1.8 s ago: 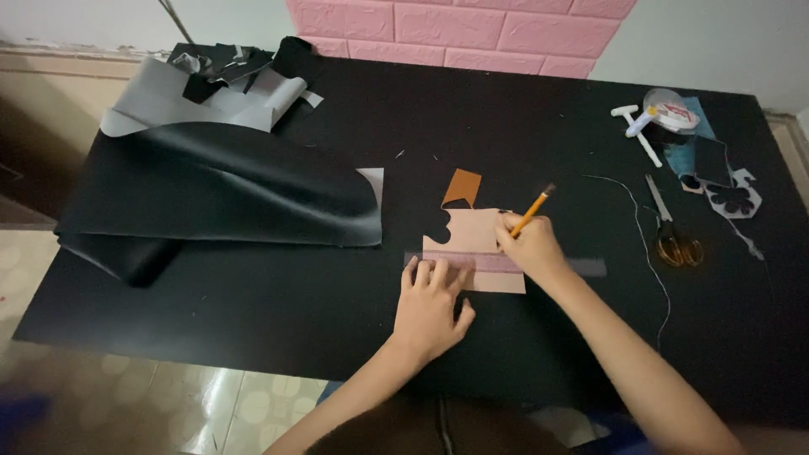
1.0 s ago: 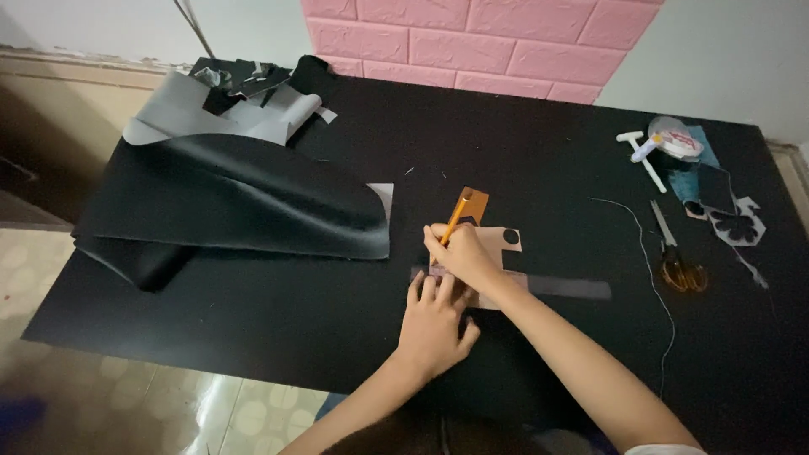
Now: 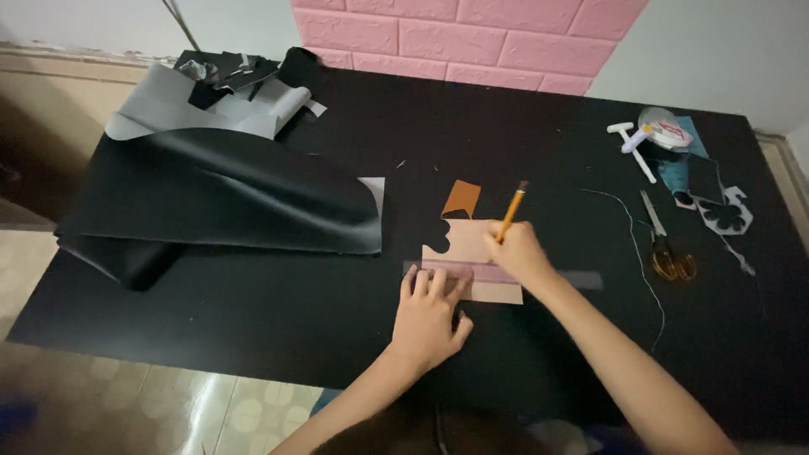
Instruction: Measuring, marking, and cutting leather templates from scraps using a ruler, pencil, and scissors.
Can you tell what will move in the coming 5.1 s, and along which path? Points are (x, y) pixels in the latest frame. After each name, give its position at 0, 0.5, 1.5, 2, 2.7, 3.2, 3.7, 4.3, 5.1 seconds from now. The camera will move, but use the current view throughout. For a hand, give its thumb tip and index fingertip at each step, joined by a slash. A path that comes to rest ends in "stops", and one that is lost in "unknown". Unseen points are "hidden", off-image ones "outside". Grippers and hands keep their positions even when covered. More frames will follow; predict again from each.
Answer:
orange pencil: (509, 216) (592, 293) (589, 420) (569, 270) (526, 275) (528, 263) stops
translucent purple ruler: (502, 274) (499, 282) (487, 357) (574, 247) (560, 230) stops
orange-handled scissors: (664, 243) (664, 243) (664, 243) (664, 243) (664, 243) (664, 244) (674, 241) (508, 295) (492, 262)
tan leather scrap with cutouts: (470, 252) (471, 259) (472, 262) (474, 261) (444, 243) (454, 267) (442, 250) (470, 135) (450, 149)
left hand: (461, 319)/(467, 282) (459, 326)/(465, 294) (371, 275)/(370, 251) (450, 287)/(417, 249) (417, 249)/(404, 216) (425, 276)/(412, 231) (415, 250)/(417, 246) (448, 134)/(449, 124) (428, 148)/(429, 137)
right hand: (485, 238)/(489, 249) (556, 257)/(540, 250) (557, 389)/(553, 378) (572, 251)/(575, 244) (541, 265)/(527, 239) (678, 261)/(678, 262) (682, 263)/(678, 262) (510, 327)/(503, 320) (477, 277)/(486, 286)

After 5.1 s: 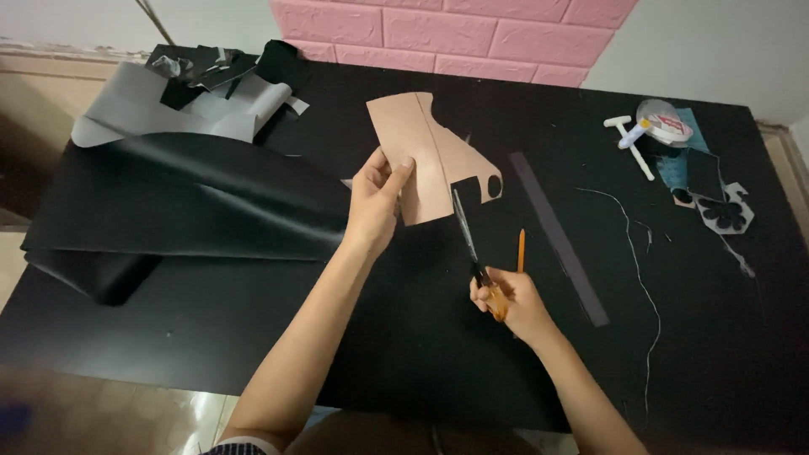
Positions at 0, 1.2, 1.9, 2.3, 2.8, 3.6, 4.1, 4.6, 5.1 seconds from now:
tan leather scrap with cutouts: (432, 158) (428, 160) (425, 161) (427, 162) (422, 159) (423, 164) (432, 171) (432, 174) (438, 180)
left hand: (409, 157)/(411, 143) (405, 174)/(410, 164) (401, 175)/(408, 164) (401, 177)/(409, 170) (403, 169)/(398, 184) (424, 179)/(409, 154) (432, 183)/(416, 157) (431, 183)/(414, 158) (439, 188)/(435, 191)
right hand: (464, 290)/(474, 298) (451, 288)/(462, 301) (447, 290)/(461, 303) (452, 290)/(464, 303) (463, 290)/(457, 296) (464, 293)/(460, 299) (465, 288)/(462, 296) (471, 288)/(462, 289) (473, 286)/(471, 298)

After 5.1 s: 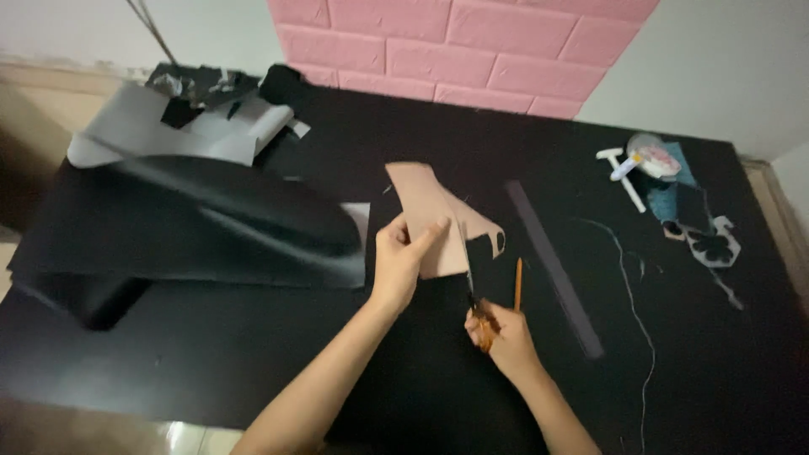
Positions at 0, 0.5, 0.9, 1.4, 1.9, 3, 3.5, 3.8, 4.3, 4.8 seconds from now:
tan leather scrap with cutouts: (442, 216) (446, 221) (446, 221) (438, 222) (446, 229) (455, 234) (453, 233) (451, 232) (455, 245) (456, 247)
left hand: (442, 223)/(438, 225) (440, 225)/(440, 215) (439, 224)/(439, 217) (427, 215)/(425, 210) (445, 214)/(437, 217) (447, 230)/(447, 220) (445, 231)/(447, 222) (446, 231)/(447, 221) (452, 236)/(455, 228) (460, 231)/(456, 232)

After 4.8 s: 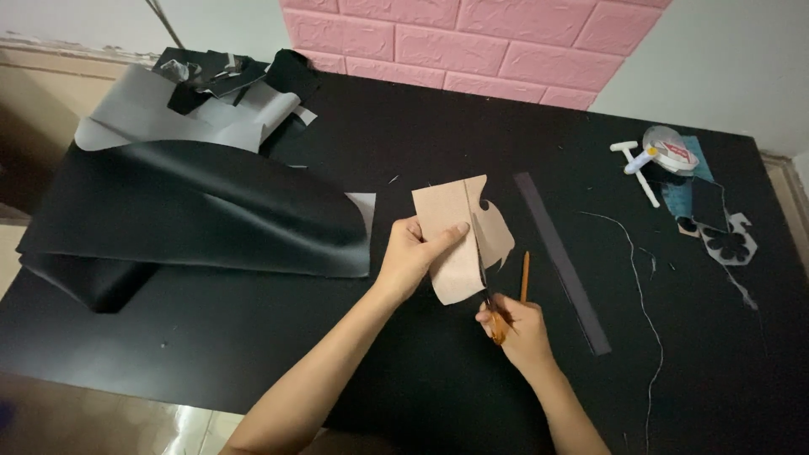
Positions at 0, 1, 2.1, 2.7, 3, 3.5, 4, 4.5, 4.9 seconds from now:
orange-handled scissors: (489, 301) (488, 302) (488, 301) (496, 298) (495, 296) (491, 289) (597, 259) (585, 274) (579, 271)
tan leather scrap with cutouts: (464, 238) (465, 247) (467, 252) (475, 263) (475, 262) (471, 258) (483, 264) stops
rectangular brown leather piece: hidden hidden hidden hidden hidden hidden (378, 236) (365, 255) (333, 274)
left hand: (468, 221)/(464, 222) (462, 221)/(458, 225) (468, 219)/(462, 225) (477, 237)/(471, 243) (474, 236)/(469, 244) (474, 232)/(468, 237) (374, 232)/(364, 209) (348, 237)/(354, 222) (331, 246)/(344, 251)
right hand: (468, 310)/(484, 330) (467, 311)/(481, 331) (474, 310)/(486, 328) (476, 306)/(492, 325) (477, 303)/(491, 323) (476, 300)/(485, 322) (588, 285)/(589, 274) (586, 287)/(601, 289) (502, 250)/(507, 227)

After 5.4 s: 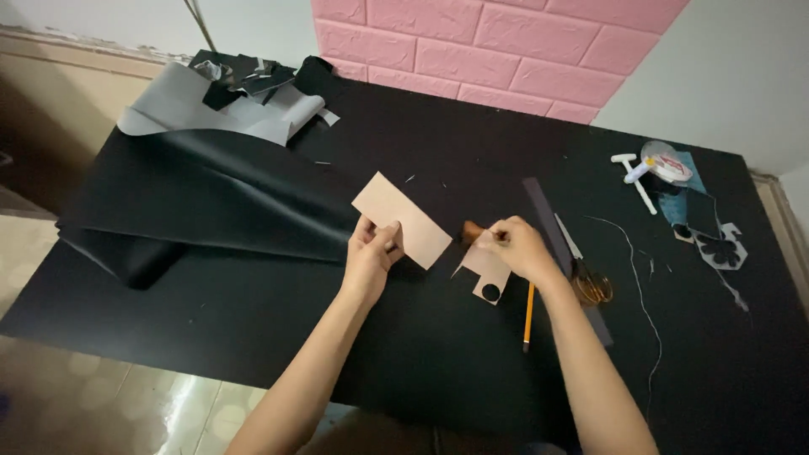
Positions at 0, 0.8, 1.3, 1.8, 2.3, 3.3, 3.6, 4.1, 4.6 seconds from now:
tan leather scrap with cutouts: (487, 263) (672, 331) stops
rectangular brown leather piece: (402, 221) (469, 245) (475, 235) (462, 234) (471, 236) (467, 229) (463, 228) (466, 234) (471, 233)
left hand: (397, 224)/(387, 202) (464, 245)/(463, 219) (446, 197)/(460, 225) (462, 240)/(454, 212) (457, 229)/(456, 228) (448, 219)/(454, 219) (445, 220)/(449, 220) (451, 226)/(453, 229) (457, 228)/(460, 232)
right hand: (484, 249)/(486, 242) (672, 256)/(684, 245) (507, 235)/(482, 198) (468, 235)/(473, 220) (476, 233)/(477, 227) (482, 225)/(482, 224) (498, 227)/(490, 233) (484, 232)/(480, 259) (487, 231)/(487, 259)

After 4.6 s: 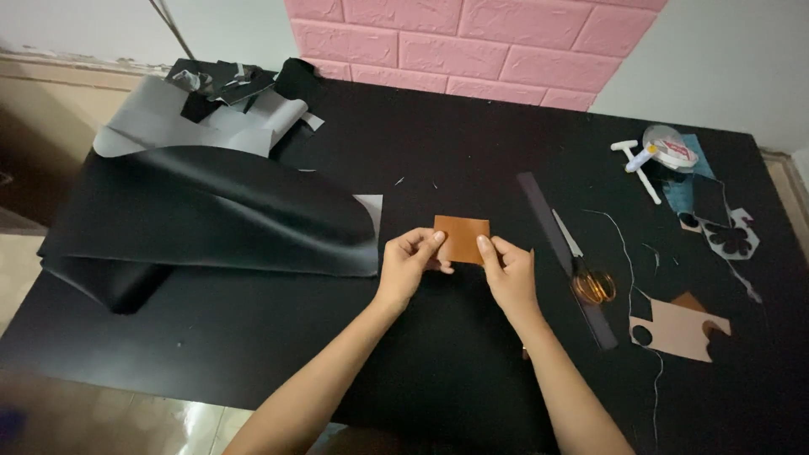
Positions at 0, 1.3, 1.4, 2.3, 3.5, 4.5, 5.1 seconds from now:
orange-handled scissors: (580, 265) (580, 265) (580, 265) (582, 275) (507, 222) (502, 233) (501, 233)
rectangular brown leather piece: (461, 240) (467, 256) (468, 256) (396, 207) (435, 230) (456, 246) (455, 245)
left hand: (445, 235)/(450, 239) (460, 247)/(465, 264) (461, 248)/(466, 263) (391, 211)/(391, 230) (430, 231)/(419, 257) (441, 237)/(438, 230) (439, 233)/(437, 229)
right hand: (478, 237)/(479, 266) (490, 233)/(492, 265) (496, 230)/(493, 265) (590, 278)/(604, 279) (477, 228)/(487, 246) (470, 248)/(482, 251) (471, 251)/(482, 249)

